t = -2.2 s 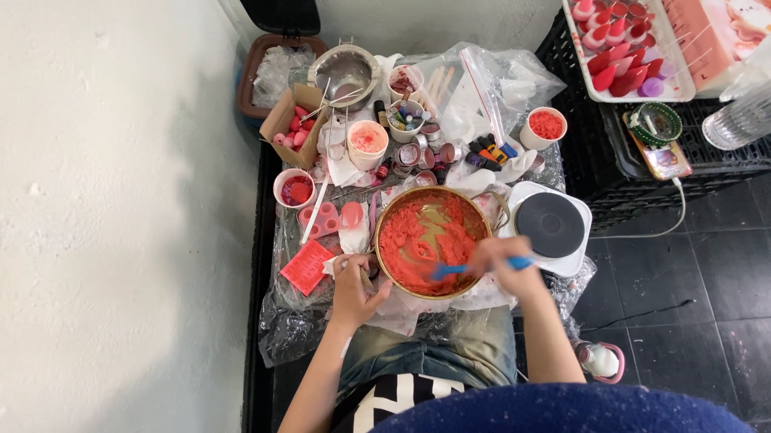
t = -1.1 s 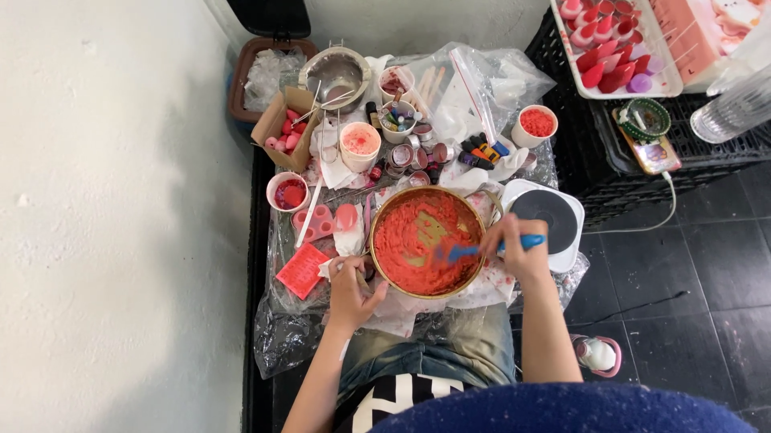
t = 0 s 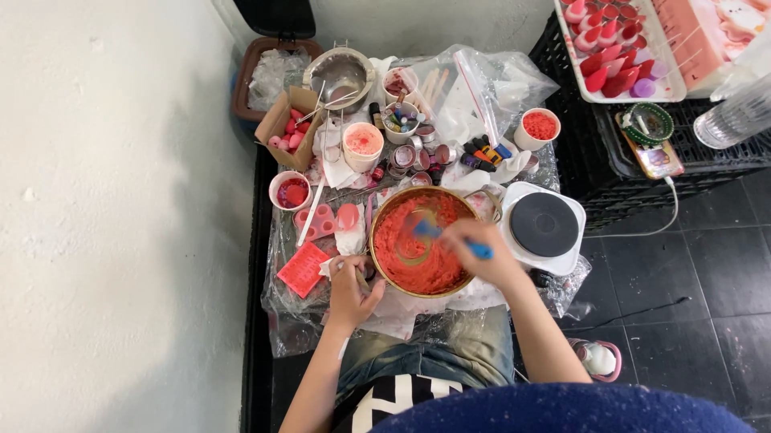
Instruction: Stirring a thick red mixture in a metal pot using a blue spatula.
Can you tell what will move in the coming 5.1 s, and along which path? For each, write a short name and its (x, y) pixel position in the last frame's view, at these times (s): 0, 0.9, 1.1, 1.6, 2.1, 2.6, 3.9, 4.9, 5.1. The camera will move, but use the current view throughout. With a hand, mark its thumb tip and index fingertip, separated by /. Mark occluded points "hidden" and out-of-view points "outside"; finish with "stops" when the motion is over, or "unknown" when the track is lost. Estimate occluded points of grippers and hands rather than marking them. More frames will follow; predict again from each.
blue spatula: (451, 239) (475, 276) (444, 261) (461, 269) (451, 242) (470, 264) (443, 256) (502, 256) (454, 254)
right hand: (448, 240)/(444, 246) (476, 253)/(479, 272) (448, 265)/(447, 263) (468, 250)/(462, 268) (455, 239)/(452, 242) (473, 244)/(470, 262) (439, 254)/(442, 260) (517, 230)/(502, 244) (448, 260)/(450, 257)

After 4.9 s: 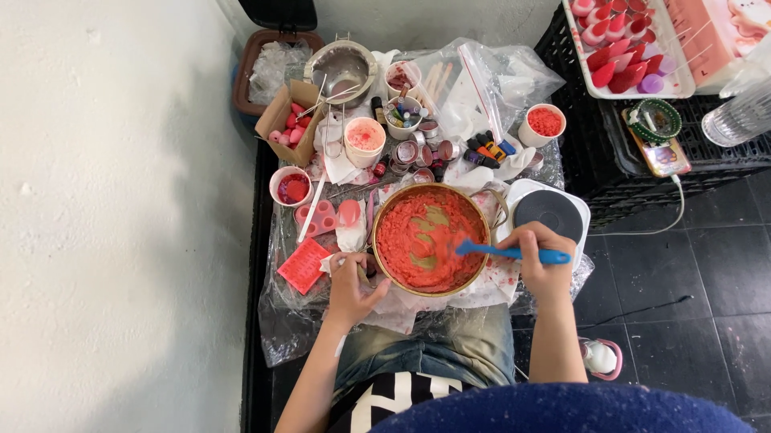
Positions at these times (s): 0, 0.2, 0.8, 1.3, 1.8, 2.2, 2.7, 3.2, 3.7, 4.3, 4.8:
blue spatula: (506, 253) (457, 250) (494, 243) (449, 255) (483, 226) (451, 232) (487, 238) (503, 241) (464, 242) (479, 247) (443, 265)
right hand: (522, 227)/(507, 241) (452, 257)/(453, 254) (507, 217)/(492, 234) (445, 247)/(446, 257) (489, 199)/(477, 220) (447, 228)/(447, 232) (488, 209)/(483, 234) (500, 224)/(499, 235) (468, 235)/(462, 245) (487, 226)/(477, 244) (433, 261)/(437, 262)

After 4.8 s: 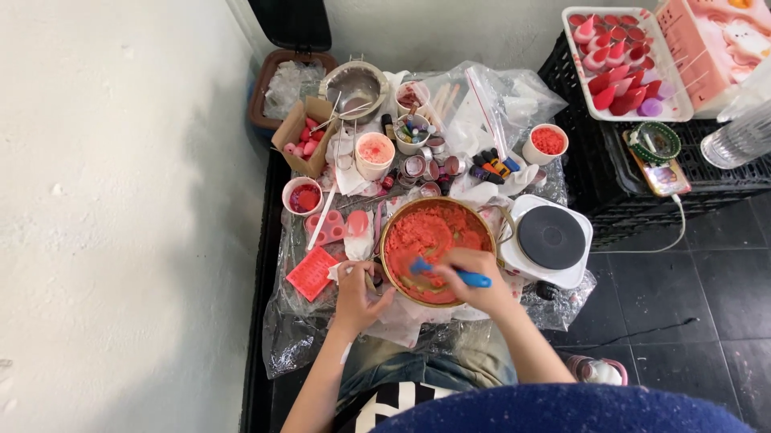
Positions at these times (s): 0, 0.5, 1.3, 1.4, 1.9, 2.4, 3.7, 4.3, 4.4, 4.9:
blue spatula: (447, 273) (476, 247) (480, 268) (461, 263) (493, 256) (517, 262) (461, 248) (432, 241) (445, 239) (434, 233)
left hand: (393, 290)/(376, 271) (391, 290)/(373, 270) (392, 289)/(373, 271) (392, 288)/(373, 270) (391, 289)/(373, 269) (392, 287)/(373, 270) (379, 280)/(371, 259) stops
right hand: (437, 268)/(442, 270) (482, 233)/(471, 236) (485, 253)/(476, 270) (454, 257)/(457, 263) (502, 228)/(488, 257) (530, 236)/(515, 261) (465, 251)/(457, 249) (435, 246)/(427, 245) (452, 238)/(442, 240) (440, 226)/(432, 236)

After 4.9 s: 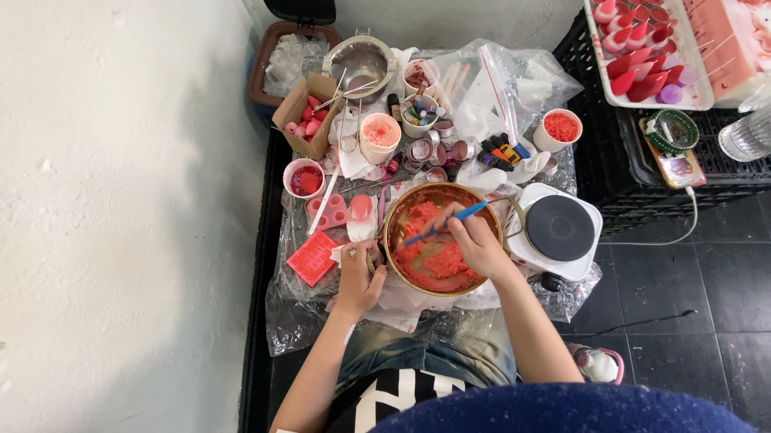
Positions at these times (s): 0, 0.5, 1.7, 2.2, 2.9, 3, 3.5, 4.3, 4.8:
blue spatula: (443, 224) (450, 233) (438, 243) (448, 246) (461, 252) (466, 258) (491, 226) (495, 204) (496, 214)
left hand: (383, 269)/(378, 247) (385, 268)/(378, 250) (385, 269)/(379, 254) (386, 267)/(378, 253) (392, 265)/(376, 254) (390, 264)/(375, 253) (401, 271)/(377, 257) (407, 275)/(380, 265) (411, 282)/(374, 268)
right hand: (451, 217)/(441, 226) (464, 227)/(450, 237) (440, 244)/(434, 246) (456, 245)/(445, 251) (475, 253)/(457, 258) (482, 263)/(464, 266) (486, 217)/(486, 222) (487, 210)/(496, 201) (486, 217)/(494, 209)

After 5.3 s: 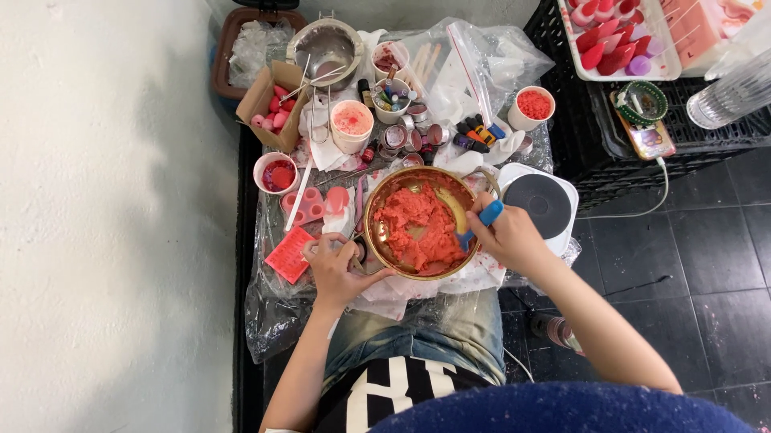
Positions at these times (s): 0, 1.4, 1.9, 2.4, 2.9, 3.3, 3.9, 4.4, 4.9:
blue spatula: (479, 224) (480, 257) (446, 248) (437, 233) (466, 242) (486, 223) (466, 241) (467, 219) (443, 249)
left hand: (394, 272)/(355, 263) (392, 275)/(355, 268) (393, 276)/(355, 269) (392, 275)/(355, 267) (389, 274)/(355, 268) (383, 270)/(356, 265) (377, 272)/(357, 262) (379, 268)/(352, 234) (378, 269)/(355, 234)
right hand: (468, 215)/(476, 218) (487, 249)/(476, 263) (457, 244)/(443, 252) (457, 220)/(446, 234) (455, 233)/(451, 248) (486, 201)/(474, 227) (452, 234)/(449, 248) (478, 204)/(465, 215) (428, 239)/(425, 247)

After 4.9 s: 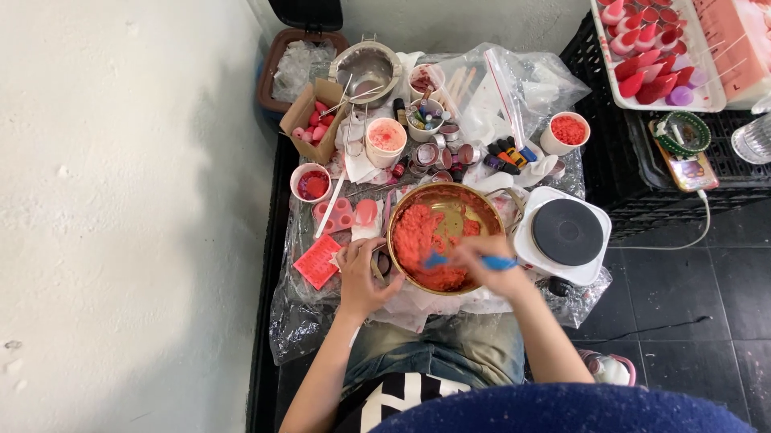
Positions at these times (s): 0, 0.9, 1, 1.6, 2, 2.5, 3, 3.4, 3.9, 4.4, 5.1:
blue spatula: (467, 261) (512, 225) (509, 226) (517, 226) (455, 277) (454, 256) (505, 256) (448, 270) (468, 262) (493, 261) (465, 250)
right hand: (453, 250)/(450, 258) (506, 218)/(512, 215) (502, 221)/(511, 219) (502, 222)/(510, 220) (445, 278)/(447, 277) (445, 253)/(447, 254) (502, 241)/(497, 260) (437, 268)/(439, 266) (465, 252)/(465, 255) (491, 245)/(483, 260) (459, 239)/(456, 250)

